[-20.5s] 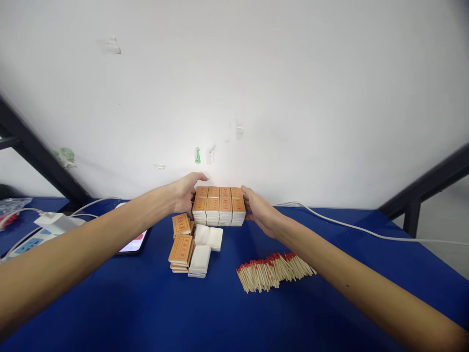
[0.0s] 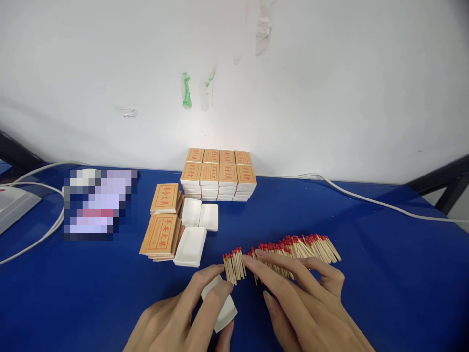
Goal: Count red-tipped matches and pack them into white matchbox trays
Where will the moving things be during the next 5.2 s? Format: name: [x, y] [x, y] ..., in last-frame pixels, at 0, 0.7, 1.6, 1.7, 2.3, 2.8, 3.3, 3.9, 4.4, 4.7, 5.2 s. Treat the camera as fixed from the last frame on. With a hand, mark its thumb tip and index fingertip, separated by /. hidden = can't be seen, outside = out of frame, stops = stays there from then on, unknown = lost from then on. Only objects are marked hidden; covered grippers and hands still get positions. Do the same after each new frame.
white matchbox tray: [219, 304] [220, 303] [219, 302] [219, 302] [218, 303] [234, 294] [219, 311] stops
small bunch of red-tipped matches: [234, 266] [235, 264] [233, 263] [234, 263] [233, 262] [236, 261] [236, 260] [238, 260] [238, 260] [237, 258] [236, 255]
left hand: [203, 313]/[231, 282] [208, 309]/[230, 279] [207, 310]/[231, 277] [208, 310]/[230, 278] [211, 311]/[230, 278] [236, 330]/[246, 282] [237, 330]/[245, 290] [241, 319]/[248, 283] [240, 318]/[247, 269] [239, 320]/[245, 265] [234, 313]/[241, 260]
right hand: [274, 286]/[246, 262] [272, 291]/[247, 262] [273, 295]/[246, 261] [274, 293]/[246, 258] [270, 294]/[247, 260] [271, 290]/[246, 257] [284, 290]/[255, 258] [273, 289]/[249, 261] [273, 286]/[248, 256] [270, 284]/[248, 250] [268, 284]/[245, 248]

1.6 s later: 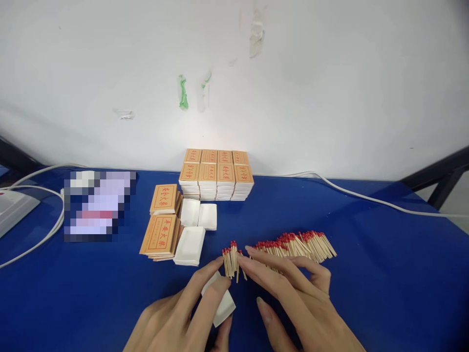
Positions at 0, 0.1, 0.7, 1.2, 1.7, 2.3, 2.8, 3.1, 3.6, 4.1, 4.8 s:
white matchbox tray: [219, 299] [219, 299] [218, 299] [232, 291] [219, 308] stops
left hand: [207, 307]/[230, 275] [208, 307]/[229, 276] [211, 308]/[229, 276] [235, 325]/[245, 279] [236, 326]/[243, 287] [240, 315]/[247, 280] [239, 314]/[246, 267] [239, 316]/[244, 262] [234, 310]/[239, 258] [226, 316]/[238, 274] [219, 324]/[235, 286]
right hand: [271, 292]/[244, 258] [272, 289]/[244, 256] [268, 290]/[245, 258] [269, 286]/[244, 255] [281, 286]/[253, 255] [271, 285]/[247, 258] [271, 282]/[246, 254] [268, 280]/[246, 248] [266, 281]/[244, 246] [267, 281]/[244, 250] [245, 271]/[218, 243]

